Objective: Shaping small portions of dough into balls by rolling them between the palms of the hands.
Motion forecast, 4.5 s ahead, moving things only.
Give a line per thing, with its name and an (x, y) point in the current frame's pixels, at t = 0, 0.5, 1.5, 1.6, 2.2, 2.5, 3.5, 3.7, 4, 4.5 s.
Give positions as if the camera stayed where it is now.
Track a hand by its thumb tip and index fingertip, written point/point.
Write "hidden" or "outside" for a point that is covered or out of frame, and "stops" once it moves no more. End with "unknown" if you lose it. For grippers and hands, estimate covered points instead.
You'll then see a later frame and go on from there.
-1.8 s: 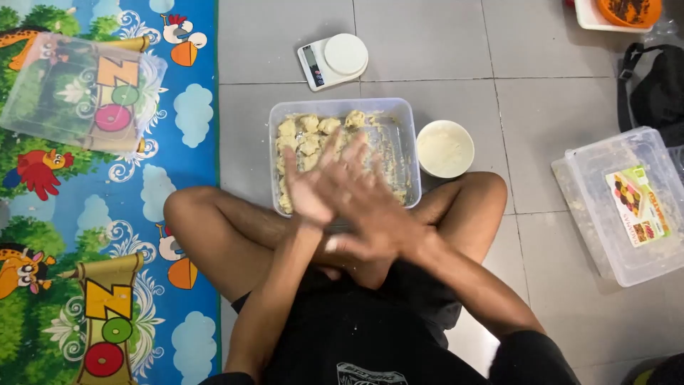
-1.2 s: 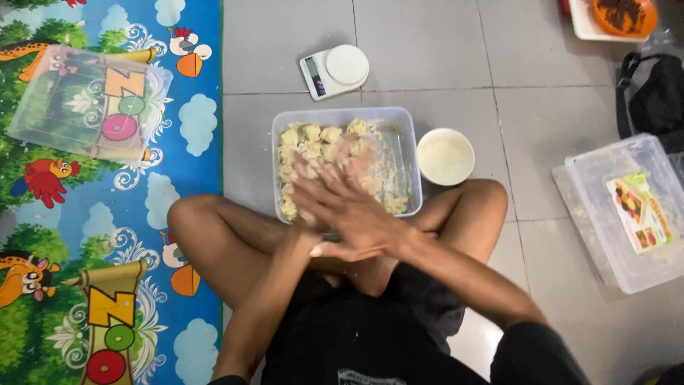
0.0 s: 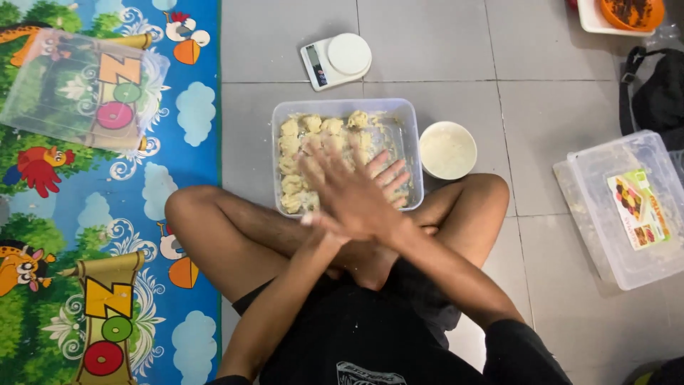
left hand: (298, 215)/(293, 159) (339, 163)/(371, 151) (344, 164)/(369, 167) (341, 164)/(369, 157) (343, 171)/(367, 175) (346, 169)/(368, 177) (349, 174)/(366, 181) (347, 170)/(368, 174) (349, 173)/(368, 179) (352, 172)/(369, 189)
right hand: (326, 193)/(326, 132) (349, 222)/(350, 189) (345, 222)/(341, 195) (342, 214)/(345, 183) (345, 226)/(342, 197) (345, 224)/(346, 193) (342, 225)/(342, 192) (343, 224)/(341, 194) (344, 225)/(345, 195) (348, 232)/(352, 201)

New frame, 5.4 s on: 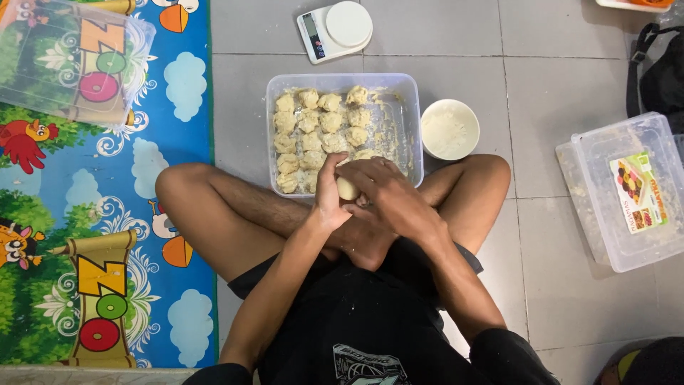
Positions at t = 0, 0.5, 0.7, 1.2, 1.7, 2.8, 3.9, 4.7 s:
smooth dough ball: (347, 187) (346, 188) (358, 163) (386, 98) (393, 95) stops
lumpy dough portion: hidden hidden hidden (389, 178) (389, 178) (393, 183) (334, 165) (333, 166)
left hand: (348, 154)/(364, 169) (340, 153)/(367, 161) (313, 148)/(338, 149) (290, 159)/(299, 152) (286, 157)/(296, 150) (290, 158)/(297, 150) (317, 149)/(326, 150) (322, 154)/(330, 151)
right hand: (344, 209)/(340, 176) (341, 206)/(341, 182) (356, 182)/(356, 151) (382, 101)/(394, 92) (386, 98)/(403, 90) (386, 188)/(393, 172) (392, 166)/(388, 152) (393, 171)/(393, 176)

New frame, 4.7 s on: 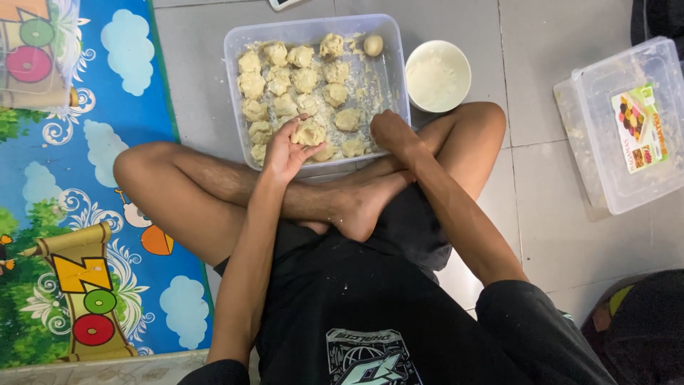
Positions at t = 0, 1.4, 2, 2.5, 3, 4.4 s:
lumpy dough portion: (309, 133) (317, 132) (328, 119) (322, 126) (326, 124) (321, 132)
left hand: (296, 120)/(305, 115) (316, 124)/(314, 120) (326, 136)/(320, 115) (314, 124)/(316, 121) (317, 128)/(317, 116) (311, 123)/(320, 127)
right hand: (377, 131)/(378, 137) (322, 129)/(325, 124) (337, 112)/(334, 114) (333, 128)/(328, 113) (330, 129)/(332, 112) (322, 128)/(331, 144)

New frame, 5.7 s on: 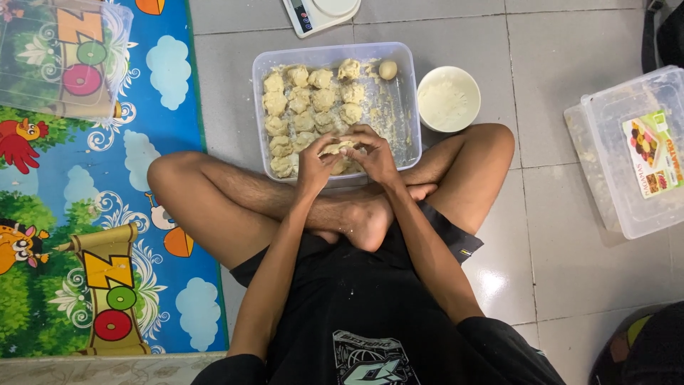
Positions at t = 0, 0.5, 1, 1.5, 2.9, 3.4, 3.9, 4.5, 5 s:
left hand: (346, 150)/(341, 135) (349, 151)/(343, 142) (331, 140)/(331, 153) (335, 143)/(337, 145) (339, 142)/(340, 142) (331, 142)/(329, 151) (341, 151)/(337, 148) (337, 142)/(334, 139) (331, 141)/(332, 139)
right hand: (339, 149)/(339, 134) (353, 132)/(354, 133) (344, 142)/(344, 149) (342, 146)/(345, 133) (366, 125)/(362, 136) (348, 146)/(352, 131) (344, 143)/(347, 142) (365, 121)/(359, 120) (341, 146)/(345, 133)

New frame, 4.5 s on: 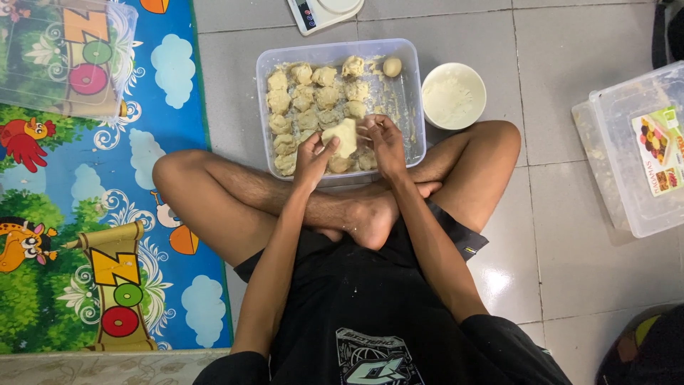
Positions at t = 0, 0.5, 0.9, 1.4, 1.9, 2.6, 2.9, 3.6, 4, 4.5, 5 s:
lumpy dough portion: (341, 137) (337, 139) (336, 139) (336, 139) (337, 141) (337, 141) (333, 141) (333, 139) (335, 137) (331, 137) (316, 132)
left hand: (340, 140)/(337, 137) (334, 138)/(335, 137) (333, 138)/(334, 135) (334, 139)/(336, 136) (336, 140)/(336, 136) (330, 136)/(331, 132) (338, 141)/(330, 132) (331, 138)/(327, 129) (336, 141)/(330, 128) (334, 139)/(328, 129) (319, 133)/(309, 124)
right hand: (368, 118)/(362, 118) (343, 144)/(347, 130) (345, 145)/(349, 134) (345, 140)/(346, 136) (348, 140)/(350, 138) (361, 131)/(359, 132) (352, 137)/(353, 138) (355, 134)/(357, 137) (365, 127)/(362, 142) (357, 133)/(362, 136) (358, 131)/(359, 137)

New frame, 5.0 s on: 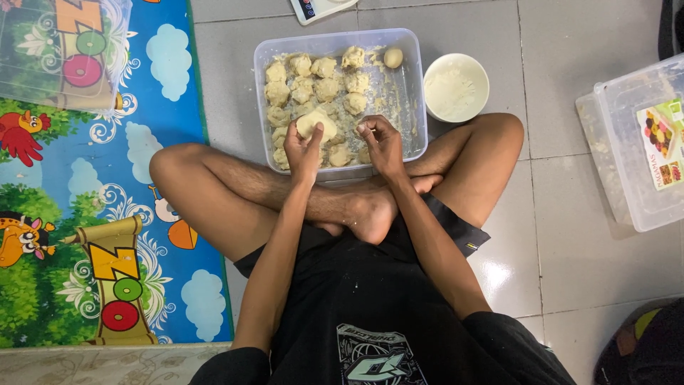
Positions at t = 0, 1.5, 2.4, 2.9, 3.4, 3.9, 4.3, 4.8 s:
lumpy dough portion: (316, 125) (336, 133) (333, 129) (338, 139) (339, 134) (342, 130) (336, 131) (351, 131)
left hand: (319, 126)/(309, 117) (339, 134)/(333, 125) (335, 129)/(334, 120) (321, 131)/(328, 125) (339, 135)/(335, 124) (342, 136)/(333, 121) (329, 129)/(323, 120) (342, 138)/(342, 126)
right hand: (359, 124)/(360, 130) (345, 137)/(346, 122) (346, 149)/(334, 132) (335, 148)/(345, 158) (342, 141)/(347, 159) (342, 144)/(343, 154) (348, 152)/(341, 117) (345, 138)/(356, 127)

